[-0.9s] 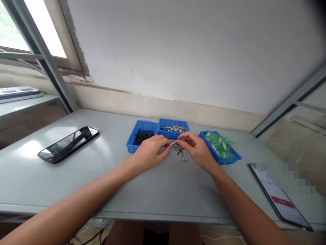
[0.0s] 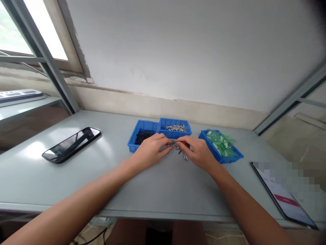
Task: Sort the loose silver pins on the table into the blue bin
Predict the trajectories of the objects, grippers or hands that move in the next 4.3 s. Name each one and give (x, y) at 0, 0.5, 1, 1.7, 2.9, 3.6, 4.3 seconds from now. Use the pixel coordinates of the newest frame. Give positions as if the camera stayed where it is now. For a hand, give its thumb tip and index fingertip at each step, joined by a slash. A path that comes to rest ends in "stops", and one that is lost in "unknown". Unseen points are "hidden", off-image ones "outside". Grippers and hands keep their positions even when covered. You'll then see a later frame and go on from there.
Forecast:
right hand: (179, 145)/(175, 145) (174, 151)/(173, 155) (180, 146)/(177, 144) (177, 147)/(174, 148) (181, 147)/(178, 146) (179, 147)/(177, 147) (178, 148)/(174, 148)

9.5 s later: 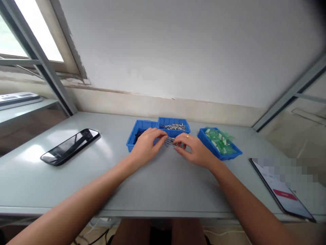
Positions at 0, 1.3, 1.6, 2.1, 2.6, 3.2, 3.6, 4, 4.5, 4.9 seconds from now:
left hand: (167, 138)/(167, 139) (171, 156)/(174, 156) (171, 156)/(174, 156) (170, 151)/(173, 150) (173, 153)/(171, 153) (167, 143)/(168, 144) (168, 141)/(169, 142) (169, 146)/(170, 147) (169, 147)/(172, 147) (170, 147)/(173, 149)
right hand: (177, 149)/(174, 147) (179, 147)/(176, 148) (179, 147)/(176, 146) (181, 144)/(179, 145) (176, 144)/(177, 142) (177, 141)/(177, 140) (178, 140)/(176, 141) (179, 140)/(177, 140) (182, 136)/(180, 138) (182, 136)/(181, 139)

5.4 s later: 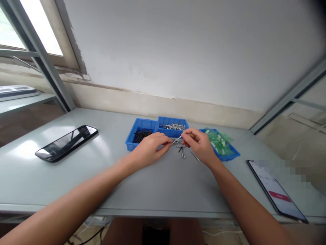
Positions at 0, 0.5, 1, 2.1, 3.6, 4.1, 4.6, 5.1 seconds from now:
left hand: (170, 145)/(173, 146) (170, 142)/(175, 143) (171, 140)/(175, 143) (173, 146)/(174, 149) (172, 141)/(172, 142) (171, 136)/(169, 141) (169, 138)/(169, 140) (166, 145)/(172, 144)
right hand: (183, 135)/(182, 139) (184, 135)/(183, 138) (185, 135)/(184, 139) (185, 139)/(183, 141) (185, 137)/(182, 137) (182, 140)/(180, 138) (182, 139)/(178, 138) (185, 144)/(184, 144)

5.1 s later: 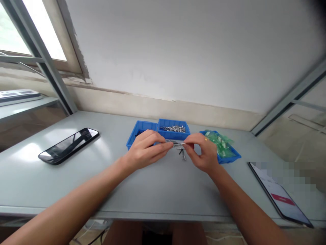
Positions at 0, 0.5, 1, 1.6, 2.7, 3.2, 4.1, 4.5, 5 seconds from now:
silver pin: hidden hidden hidden (177, 144) (172, 141) (173, 140) (173, 140) (172, 141) (175, 136)
left hand: (167, 147)/(172, 147) (170, 144)/(172, 144) (169, 149)/(172, 146) (169, 148)/(171, 146) (166, 144)/(167, 144) (168, 145)/(168, 145) (167, 143)/(167, 144) (166, 145)/(169, 143) (171, 137)/(171, 137)
right hand: (186, 146)/(184, 146) (185, 144)/(182, 144) (184, 139)/(182, 136) (180, 144)/(179, 145) (178, 145)/(174, 144) (180, 143)/(175, 144) (179, 143)/(176, 144) (178, 144)/(174, 145) (181, 139)/(177, 141)

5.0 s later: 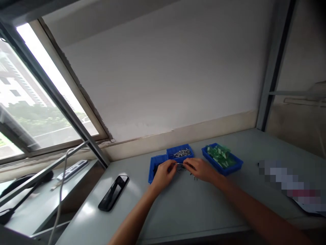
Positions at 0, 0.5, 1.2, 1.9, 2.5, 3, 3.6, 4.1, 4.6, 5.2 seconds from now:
left hand: (177, 166)/(178, 166) (175, 169)/(177, 168) (176, 167)/(177, 167) (177, 170)/(178, 170) (177, 169)/(179, 169) (177, 168)/(179, 167) (179, 171)/(181, 171) (174, 166)/(176, 165) (176, 168)/(178, 167) (177, 169)/(179, 170)

